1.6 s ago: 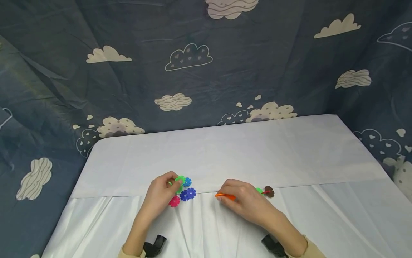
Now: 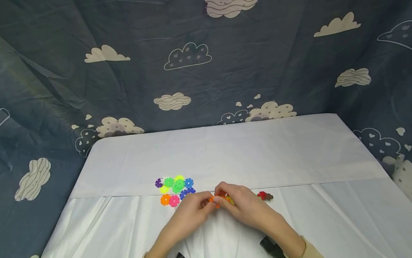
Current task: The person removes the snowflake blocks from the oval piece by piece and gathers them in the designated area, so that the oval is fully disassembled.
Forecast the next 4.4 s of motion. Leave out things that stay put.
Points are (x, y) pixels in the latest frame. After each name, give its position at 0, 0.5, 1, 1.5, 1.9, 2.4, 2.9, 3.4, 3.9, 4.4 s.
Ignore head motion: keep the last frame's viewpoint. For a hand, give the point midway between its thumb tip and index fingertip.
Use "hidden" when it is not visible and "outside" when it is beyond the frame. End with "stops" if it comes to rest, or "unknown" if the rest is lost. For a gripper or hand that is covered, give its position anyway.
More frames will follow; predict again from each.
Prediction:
orange snowflake block: (213, 200) (210, 197) (209, 197) (209, 196) (204, 191) (177, 177) (186, 176) stops
orange snowflake block: (223, 196) (220, 196) (219, 198) (218, 196) (221, 191) (221, 191) (220, 193) (216, 196) (215, 196) (210, 192)
yellow snowflake block: (230, 200) (228, 198) (229, 201) (230, 201) (231, 194) (231, 194) (230, 196) (226, 195) (222, 194) (218, 194)
left hand: (222, 204) (217, 199) (218, 199) (219, 197) (212, 191) (185, 179) (193, 182) (218, 199) (221, 200) (215, 195)

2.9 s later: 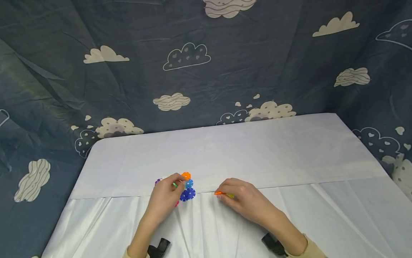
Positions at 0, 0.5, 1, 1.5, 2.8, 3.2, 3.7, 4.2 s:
orange snowflake block: (220, 193) (216, 196) (215, 196) (210, 193) stops
yellow snowflake block: (230, 196) (226, 195) (222, 195) (218, 194) stops
left hand: (192, 182) (218, 199) (220, 200) (215, 195) (218, 201) stops

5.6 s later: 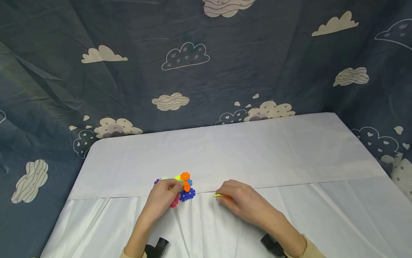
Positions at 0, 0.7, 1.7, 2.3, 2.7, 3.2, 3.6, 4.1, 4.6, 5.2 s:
yellow snowflake block: (219, 196) (218, 195) (215, 200) (209, 195) (208, 197) (209, 194) (186, 180) (177, 175) stops
orange snowflake block: (228, 198) (226, 197) (224, 199) (218, 197) (217, 197) (218, 193) (219, 191) (218, 192) (216, 194) (211, 194)
light blue snowflake block: hidden hidden (230, 202) (226, 197) hidden hidden hidden hidden hidden (219, 196)
left hand: (188, 189) (202, 187) (222, 203) (216, 197) (216, 199) (216, 196) (194, 186) (181, 175) (216, 197) (218, 198)

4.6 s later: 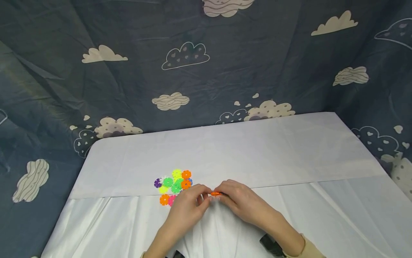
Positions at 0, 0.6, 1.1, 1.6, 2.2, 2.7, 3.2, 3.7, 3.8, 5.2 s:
orange snowflake block: (216, 193) (211, 193) (208, 192) (209, 195) (208, 195) (208, 193) (207, 192) (207, 192) (208, 192) (203, 188)
left hand: (216, 196) (218, 197) (216, 198) (216, 199) (216, 198) (214, 196) (214, 195) (214, 194) (214, 195) (210, 191)

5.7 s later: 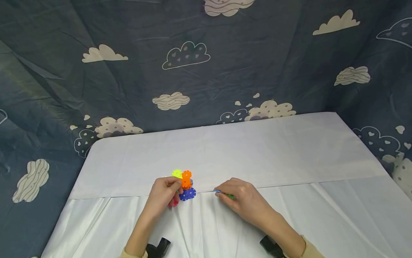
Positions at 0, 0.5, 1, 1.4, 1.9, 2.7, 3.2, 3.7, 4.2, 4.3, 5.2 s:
light blue snowflake block: (218, 191) (218, 192) (215, 194) (216, 199) (210, 193) (207, 196) (207, 197) (207, 194) (206, 200) stops
green snowflake block: (230, 196) (230, 196) (228, 197) (225, 199) (218, 195) (215, 197) (215, 199) (215, 196) (215, 201) stops
left hand: (189, 184) (188, 179) (215, 195) (219, 200) (213, 194) (216, 199) (216, 199) (215, 197) (213, 203) (213, 204) (210, 204)
right hand: (221, 193) (222, 194) (220, 198) (218, 202) (219, 195) (220, 198) (220, 200) (219, 197) (220, 202) stops

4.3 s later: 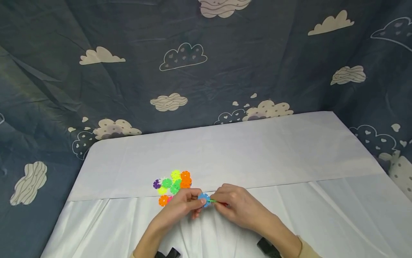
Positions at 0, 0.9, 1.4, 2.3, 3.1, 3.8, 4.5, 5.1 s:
light blue snowflake block: (204, 200) (205, 203) (183, 183) (176, 181) stops
green snowflake block: (213, 201) (214, 203) (214, 195) (212, 193) (207, 195) (211, 198) (189, 183) (178, 187)
left hand: (211, 203) (208, 204) (189, 190) (208, 190) (213, 198) (217, 198) (196, 186) (183, 184)
right hand: (219, 203) (219, 204) (218, 197) (218, 195) (220, 197) (224, 202) (224, 195) (225, 194)

